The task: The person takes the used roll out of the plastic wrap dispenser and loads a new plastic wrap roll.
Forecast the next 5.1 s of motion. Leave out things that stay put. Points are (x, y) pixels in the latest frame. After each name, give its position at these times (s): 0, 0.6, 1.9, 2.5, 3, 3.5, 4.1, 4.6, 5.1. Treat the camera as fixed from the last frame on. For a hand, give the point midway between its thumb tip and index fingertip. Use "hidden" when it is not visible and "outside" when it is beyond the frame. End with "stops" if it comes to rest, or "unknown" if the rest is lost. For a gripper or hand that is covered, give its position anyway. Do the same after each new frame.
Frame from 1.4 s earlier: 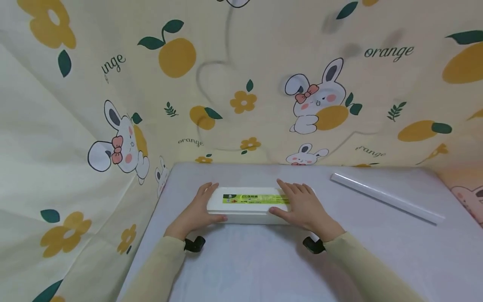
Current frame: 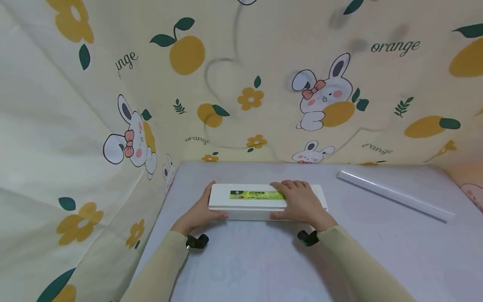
white dispenser lid with green label: (267, 195) (267, 195) (267, 195) (266, 193) (266, 191) (266, 189) (279, 177) (318, 172) (343, 184)
right hand: (275, 199) (274, 202) (273, 199) (273, 197) (273, 197) (274, 194) (286, 184) (324, 179) (349, 192)

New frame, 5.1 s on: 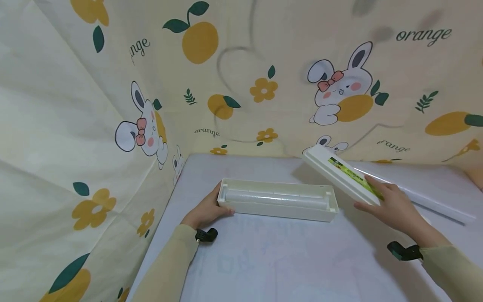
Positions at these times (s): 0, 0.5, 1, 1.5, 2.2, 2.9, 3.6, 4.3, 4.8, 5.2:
white dispenser lid with green label: (357, 181) (368, 193) (371, 198) (370, 199) stops
right hand: (363, 190) (370, 199) (374, 203) (372, 203) (373, 204) (351, 184) (318, 182) (298, 190) (292, 194) (288, 196)

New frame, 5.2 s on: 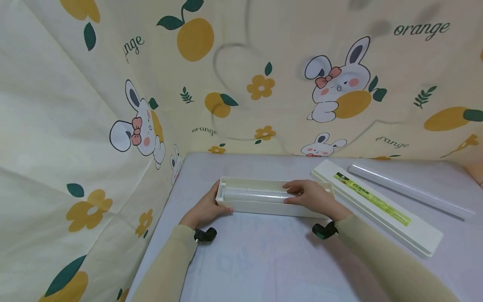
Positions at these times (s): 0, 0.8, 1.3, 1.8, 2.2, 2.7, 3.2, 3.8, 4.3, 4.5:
plastic wrap roll: (275, 196) (275, 196) (275, 188) (284, 181) (299, 180) (320, 186) (347, 186) (351, 200) (348, 205) (348, 205)
right hand: (287, 195) (286, 197) (288, 191) (304, 185) (319, 186) (337, 191) (360, 194) (359, 200) (354, 204) (355, 205)

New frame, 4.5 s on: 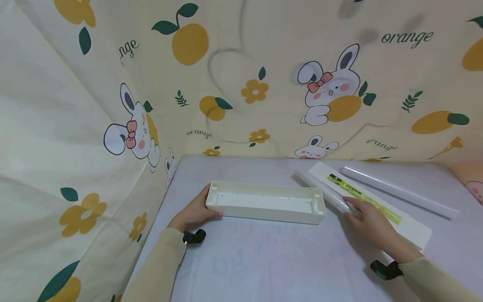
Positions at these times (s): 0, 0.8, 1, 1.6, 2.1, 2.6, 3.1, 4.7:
right hand: (347, 206) (346, 211) (347, 210) (351, 210) (362, 202) (375, 196) (398, 187) (408, 190)

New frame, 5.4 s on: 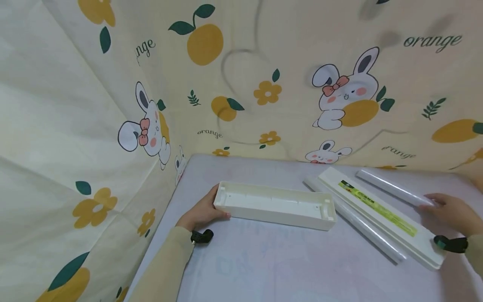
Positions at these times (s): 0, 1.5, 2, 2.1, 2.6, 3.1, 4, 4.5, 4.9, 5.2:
plastic wrap roll: (417, 198) (359, 180) (335, 178) (331, 177) (307, 180) (288, 187) (276, 198) (275, 201) stops
right hand: (426, 204) (372, 185) (349, 185) (344, 184) (323, 185) (305, 191) (290, 199) (288, 202) (286, 204) (285, 205)

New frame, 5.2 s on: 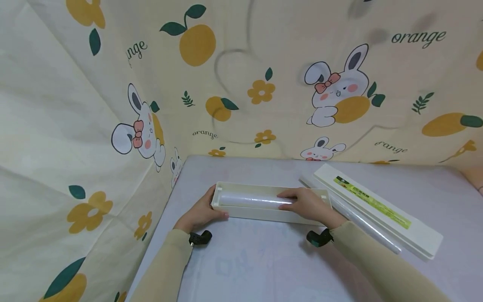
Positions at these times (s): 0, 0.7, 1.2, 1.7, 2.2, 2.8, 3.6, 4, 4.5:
right hand: (281, 203) (281, 204) (283, 203) (292, 198) (323, 187) (357, 187) (380, 200) (384, 204) (385, 206)

